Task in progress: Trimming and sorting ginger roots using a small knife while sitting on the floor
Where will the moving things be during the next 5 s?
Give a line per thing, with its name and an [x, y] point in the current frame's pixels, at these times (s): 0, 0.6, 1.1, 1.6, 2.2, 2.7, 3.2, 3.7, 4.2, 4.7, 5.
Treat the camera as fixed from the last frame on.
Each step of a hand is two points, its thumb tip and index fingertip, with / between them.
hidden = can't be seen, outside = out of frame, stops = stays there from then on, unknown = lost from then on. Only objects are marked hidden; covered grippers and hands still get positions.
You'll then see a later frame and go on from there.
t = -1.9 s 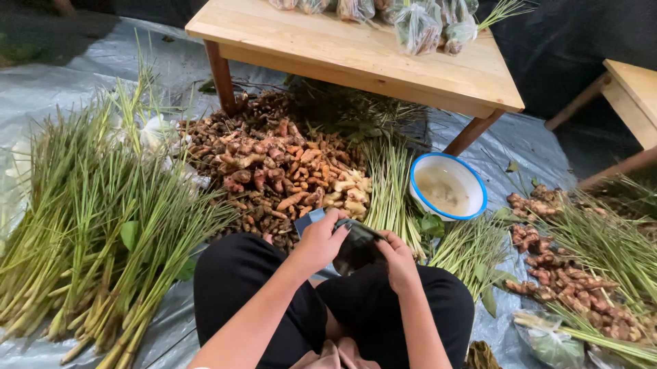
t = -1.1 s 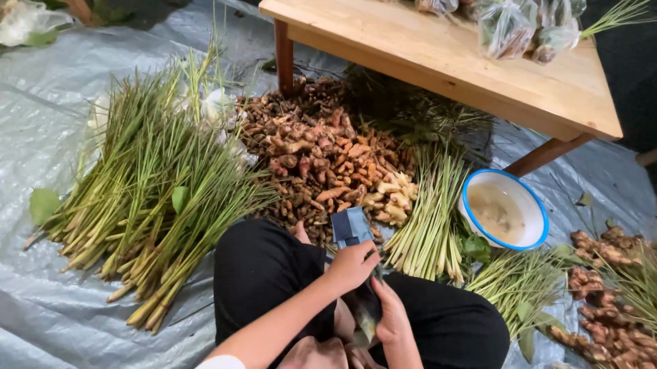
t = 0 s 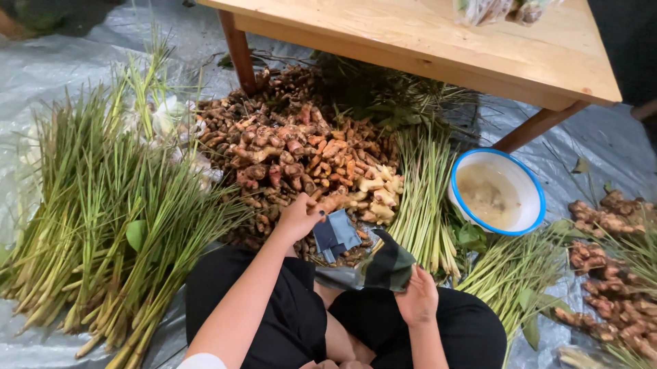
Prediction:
dark green scrubbing cloth: [387, 263] [381, 237] [376, 257] [365, 259] [367, 234] [366, 264] [368, 275] [377, 245] [405, 243] [374, 238] [374, 240]
long orange turmeric root: [326, 205] [362, 229] [372, 244] hidden hidden hidden hidden [366, 244] [383, 244] [375, 228] [384, 234]
left hand: [319, 211]/[312, 212] [361, 230]/[360, 233] [370, 236]/[361, 245] [366, 235]/[358, 244] [359, 232]/[354, 243] [370, 238]/[361, 244] [369, 245]/[359, 252] [362, 234]/[354, 241] [390, 243]/[388, 254] [365, 234]/[362, 245] [373, 237]/[373, 248]
right hand: [418, 267]/[401, 258] [382, 260]/[382, 260] [383, 234]/[377, 248] [373, 243]/[373, 252] [362, 252]/[370, 247] [375, 247]/[375, 253] [367, 250]/[361, 264] [380, 241]/[378, 252] [427, 240]/[415, 246] [374, 244]/[369, 242] [385, 237]/[382, 236]

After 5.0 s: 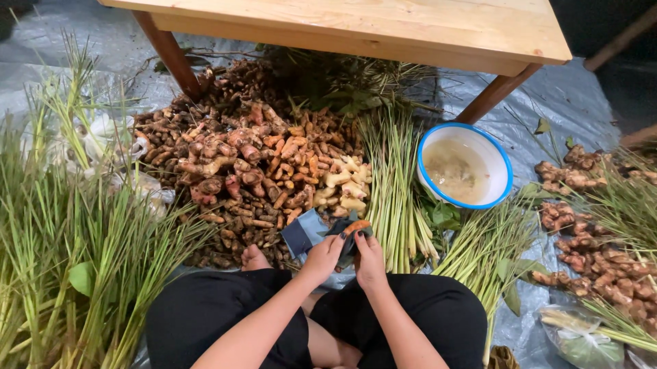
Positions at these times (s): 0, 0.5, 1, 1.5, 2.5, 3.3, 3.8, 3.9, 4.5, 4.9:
dark green scrubbing cloth: [346, 235] [344, 216] [369, 233] [357, 218] [370, 238] [348, 245] [333, 247] [335, 247] [333, 253] [319, 259]
long orange turmeric root: [354, 228] [348, 228] [351, 228] [338, 223] [347, 222] [339, 226] [329, 229] [327, 228] [319, 247] [318, 229]
left hand: [342, 234]/[345, 244] [344, 241]/[337, 239] [348, 241]/[341, 232] [336, 232]/[334, 223] [333, 234]/[337, 239] [344, 243]/[330, 242] [329, 220]/[334, 228] [335, 225]/[337, 224] [332, 223]/[330, 222] [323, 215]/[320, 221]
right hand: [356, 229]/[353, 229] [347, 232]/[348, 229] [354, 233]/[359, 229] [354, 232]/[349, 223] [380, 223]/[377, 230] [335, 245]/[340, 249] [319, 256]/[336, 249] [323, 255]/[337, 244] [325, 258]/[329, 256] [328, 258]/[329, 266]

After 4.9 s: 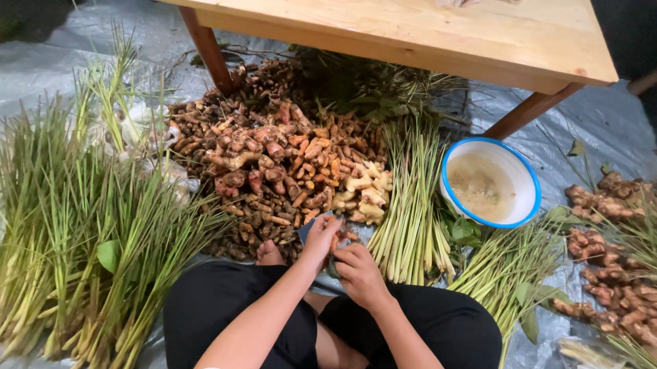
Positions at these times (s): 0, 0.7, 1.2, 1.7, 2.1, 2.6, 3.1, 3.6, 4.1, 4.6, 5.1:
dark green scrubbing cloth: [335, 263] [378, 244] [387, 244] [366, 233] [367, 234] [370, 247] [373, 258] [368, 264] [362, 269] [364, 236] [351, 277]
long orange turmeric root: [336, 234] [352, 233] [358, 226] [353, 240] [354, 241] [359, 251] [352, 226] [383, 226] [354, 237] [348, 232] [350, 248]
left hand: [341, 219]/[338, 225] [351, 226]/[350, 226] [348, 232]/[352, 217] [358, 244]/[364, 232] [351, 230]/[346, 231] [351, 239]/[350, 251] [336, 228]/[337, 233] [362, 258]/[368, 247] [359, 229]/[363, 224] [351, 228]/[353, 226] [354, 241]/[359, 246]
right hand: [344, 263]/[343, 271] [364, 244]/[369, 238] [400, 231]/[400, 226] [369, 237]/[359, 235] [364, 242]/[369, 245] [381, 232]/[374, 249] [378, 228]/[373, 244] [381, 243]/[381, 238] [365, 243]/[360, 264] [371, 246]/[359, 234] [358, 237]/[350, 252]

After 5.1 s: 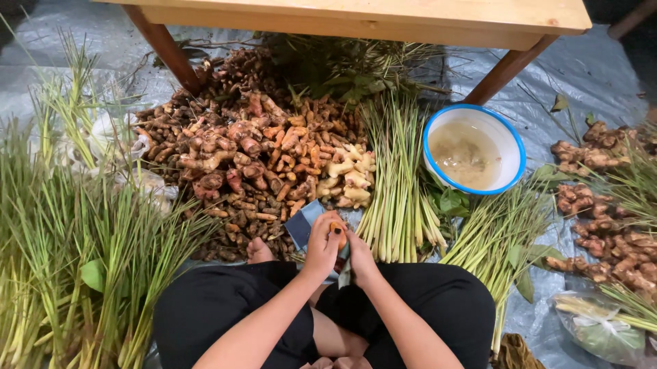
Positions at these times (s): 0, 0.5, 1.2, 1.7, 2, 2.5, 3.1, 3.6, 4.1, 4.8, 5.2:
dark green scrubbing cloth: [344, 261] [358, 226] [343, 243] [358, 238] [368, 219] [353, 217] [362, 233] [342, 218] [376, 229] [342, 218] [339, 224]
long orange turmeric root: [338, 233] [342, 229] [331, 228] [339, 216] [327, 213] [336, 218] [346, 223] [347, 224] [348, 225] [322, 207] [319, 206]
left hand: [339, 226]/[345, 230] [342, 223]/[335, 236] [330, 209]/[330, 217] [339, 218]/[343, 214] [327, 211]/[338, 209] [329, 219]/[334, 229] [336, 223]/[343, 228] [333, 225]/[332, 237] [334, 219]/[340, 240] [314, 205]/[322, 199] [316, 207]/[332, 203]
right hand: [346, 221]/[340, 236] [353, 229]/[360, 238] [341, 242]/[337, 231] [361, 214]/[351, 228] [386, 210]/[368, 218] [351, 213]/[357, 220] [365, 207]/[358, 215] [338, 216]/[348, 223] [374, 208]/[370, 214] [335, 219]/[328, 213] [329, 224]/[343, 243]

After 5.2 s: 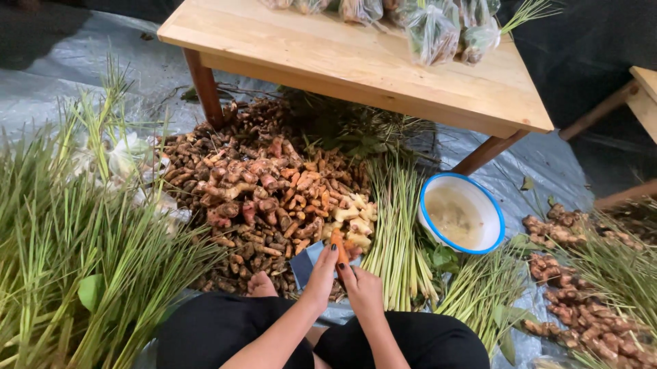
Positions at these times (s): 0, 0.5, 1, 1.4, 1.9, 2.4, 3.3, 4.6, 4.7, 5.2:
dark green scrubbing cloth: [351, 267] [344, 274] [360, 259] [420, 119] [412, 80] [409, 94] [340, 214] [339, 245] [336, 242] [348, 249]
long orange turmeric root: [339, 247] [334, 244] [339, 228] [405, 99] [400, 71] [404, 80] stops
small turmeric piece: hidden hidden hidden hidden [319, 222] [318, 220] [322, 209] [330, 243] [328, 239] [334, 233]
left hand: [337, 247]/[350, 245] [335, 243]/[338, 235] [331, 231]/[326, 221] [320, 226]/[328, 224] [313, 222]/[323, 222] [314, 223]/[321, 223] [318, 226]/[315, 217] [332, 244]/[334, 239] [329, 243]/[332, 237] [336, 234]/[333, 232]
right hand: [342, 266]/[351, 286] [349, 267]/[350, 280] [354, 251]/[353, 243] [408, 116]/[411, 121] [404, 80]/[407, 89] [400, 98]/[409, 100] [325, 217]/[331, 211] [338, 255]/[337, 241] [339, 257]/[335, 238] [336, 252]/[343, 250]

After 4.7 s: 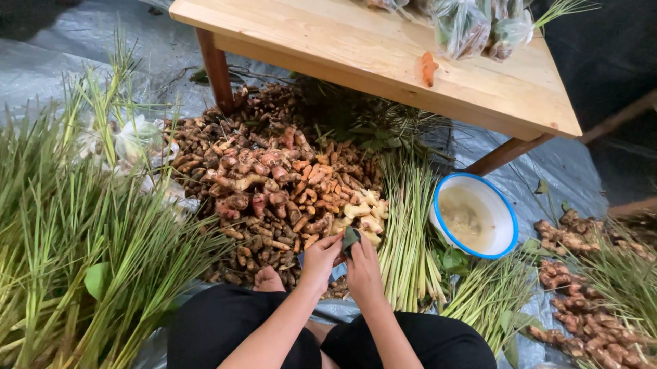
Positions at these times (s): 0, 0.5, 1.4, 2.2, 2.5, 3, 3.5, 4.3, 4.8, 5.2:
dark green scrubbing cloth: [350, 240] [364, 249] [371, 247] [371, 242] [366, 253] [373, 252] [360, 241] [356, 239] stops
small turmeric piece: [342, 237] [349, 231] [358, 234] [352, 236] [357, 239] [353, 240] [352, 236] hidden hidden hidden
right hand: [353, 255]/[349, 236] [351, 251]/[358, 250] [362, 240]/[369, 255] [370, 243]/[364, 251] [357, 249]/[362, 258] [372, 250]/[370, 249] [354, 251]/[357, 246] [354, 247]/[353, 240] [353, 248]/[352, 238] [346, 256]/[351, 238]

